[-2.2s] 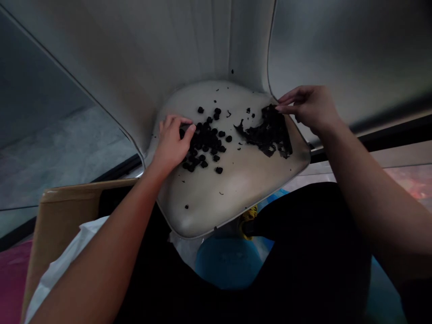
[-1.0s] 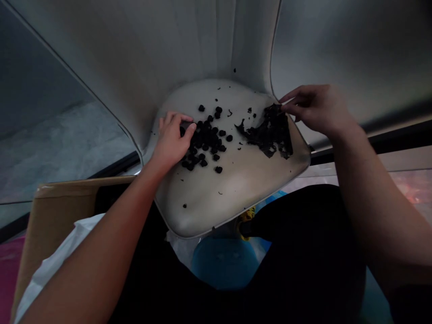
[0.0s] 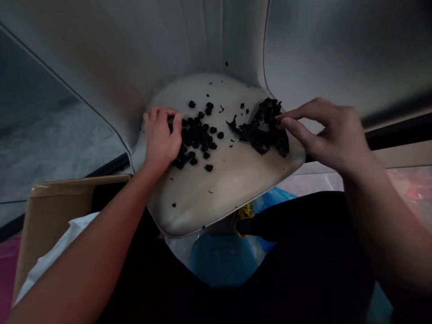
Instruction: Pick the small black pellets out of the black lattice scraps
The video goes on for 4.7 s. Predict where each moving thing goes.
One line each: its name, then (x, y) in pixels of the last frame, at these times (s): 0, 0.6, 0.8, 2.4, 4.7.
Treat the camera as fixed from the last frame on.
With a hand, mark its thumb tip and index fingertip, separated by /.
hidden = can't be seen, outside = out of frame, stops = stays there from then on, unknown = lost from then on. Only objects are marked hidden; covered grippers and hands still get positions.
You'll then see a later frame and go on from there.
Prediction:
large bunch of black pellets: (194, 137) (196, 138) (199, 137) (191, 138) (75, 166)
left hand: (179, 116)/(180, 119) (182, 116)/(191, 126) (193, 127)/(192, 123) (181, 136)/(181, 134) (2, 163)/(7, 191)
right hand: (283, 123)/(273, 124) (201, 115)/(192, 104) (190, 114)/(182, 103) (182, 137)/(192, 132) outside/(33, 168)

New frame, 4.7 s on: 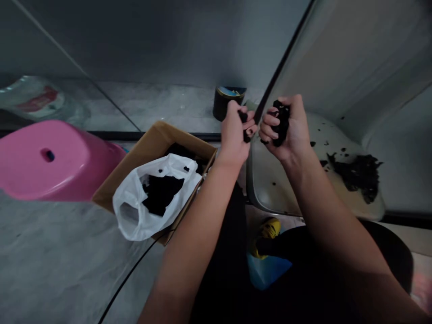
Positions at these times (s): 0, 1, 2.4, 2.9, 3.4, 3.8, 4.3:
black lattice scraps: (358, 174) (358, 174) (358, 174) (358, 174) (361, 174) (364, 174) (351, 168)
large bunch of black pellets: (279, 123) (162, 190) stops
left hand: (238, 103)/(240, 116) (151, 200)/(155, 193) (165, 182)/(161, 181) (212, 159)/(209, 158) (336, 152)/(350, 146) (354, 160)/(373, 163) (337, 166)/(340, 167)
right hand: (274, 94)/(275, 114) (149, 174)/(158, 180) (164, 179)/(166, 174) (214, 161)/(214, 160) (382, 129)/(365, 135) (405, 148)/(402, 153) (363, 153)/(352, 153)

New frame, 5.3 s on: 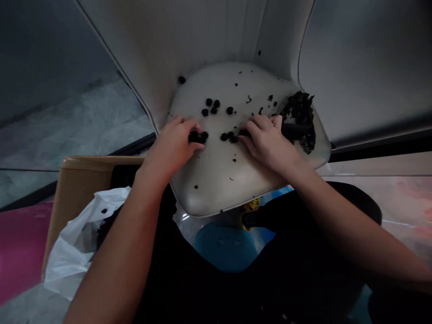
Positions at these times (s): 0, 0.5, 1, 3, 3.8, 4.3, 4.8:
small handful of black pellets: (235, 136) (226, 136) (222, 139) hidden hidden hidden hidden
left hand: (199, 147)/(201, 132) (206, 143)/(208, 134) (201, 139)/(197, 131) (75, 230)/(66, 200) (330, 131)/(324, 114) (259, 107)/(256, 113) unknown
right hand: (242, 134)/(241, 132) (227, 137)/(220, 134) (224, 141)/(218, 139) (13, 295)/(15, 266) (291, 116)/(277, 72) (267, 138)/(249, 112) (289, 93)/(273, 125)

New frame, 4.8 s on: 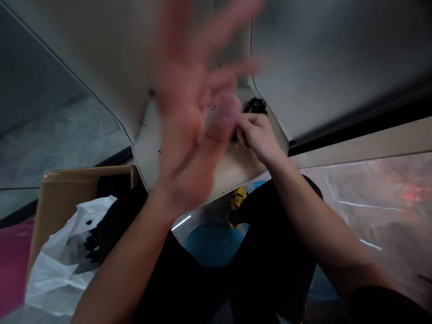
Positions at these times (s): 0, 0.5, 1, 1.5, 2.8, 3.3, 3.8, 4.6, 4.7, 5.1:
black lattice scraps: (254, 110) (254, 110) (254, 110) (254, 110) (254, 110) (254, 110) (254, 110) (242, 119) (239, 116) (244, 117)
small cluster of black pellets: (187, 115) (190, 115) (167, 124) (152, 123) hidden hidden hidden hidden hidden hidden
right hand: (230, 105)/(227, 131) (193, 120)/(185, 113) (156, 94)/(159, 92) unknown

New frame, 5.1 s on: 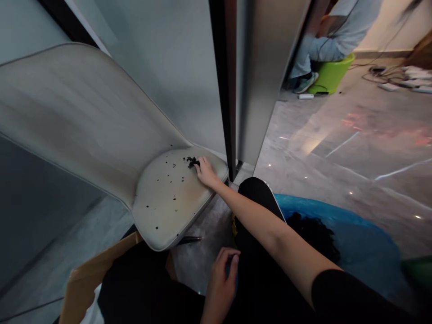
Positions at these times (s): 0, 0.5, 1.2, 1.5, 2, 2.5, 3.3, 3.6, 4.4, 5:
black lattice scraps: (194, 163) (252, 180) (325, 236) (307, 227) hidden hidden hidden hidden hidden hidden
left hand: (237, 254)/(242, 257) (242, 237)/(239, 237) (340, 268)/(337, 251) (313, 264)/(325, 258) (178, 212)/(157, 211) (173, 189)/(163, 181) (175, 198)/(159, 185) (187, 194)/(185, 185) (151, 194)/(163, 186) (142, 198)/(148, 197)
right hand: (191, 167)/(194, 161) (251, 173)/(247, 176) (337, 227)/(338, 227) (301, 212)/(305, 211) (175, 158)/(175, 154) (170, 158)/(170, 157) (165, 169)/(166, 165) (147, 189)/(146, 188) (167, 186)/(163, 175) (165, 213)/(147, 197)

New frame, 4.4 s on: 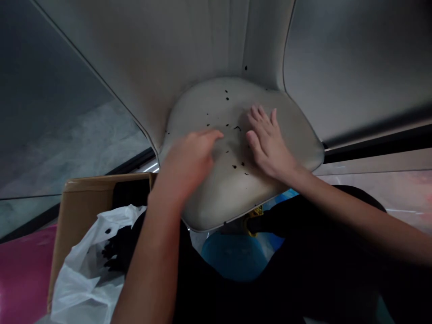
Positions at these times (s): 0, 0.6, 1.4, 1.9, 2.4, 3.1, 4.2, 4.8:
left hand: (204, 144)/(222, 137) (184, 141)/(188, 142) unknown
right hand: (238, 145)/(230, 119) (220, 186)/(205, 150) (188, 189)/(177, 168) (239, 200)/(224, 164) (244, 194)/(232, 152) (265, 133)/(267, 110) (251, 128)/(245, 106) (215, 114)/(218, 100)

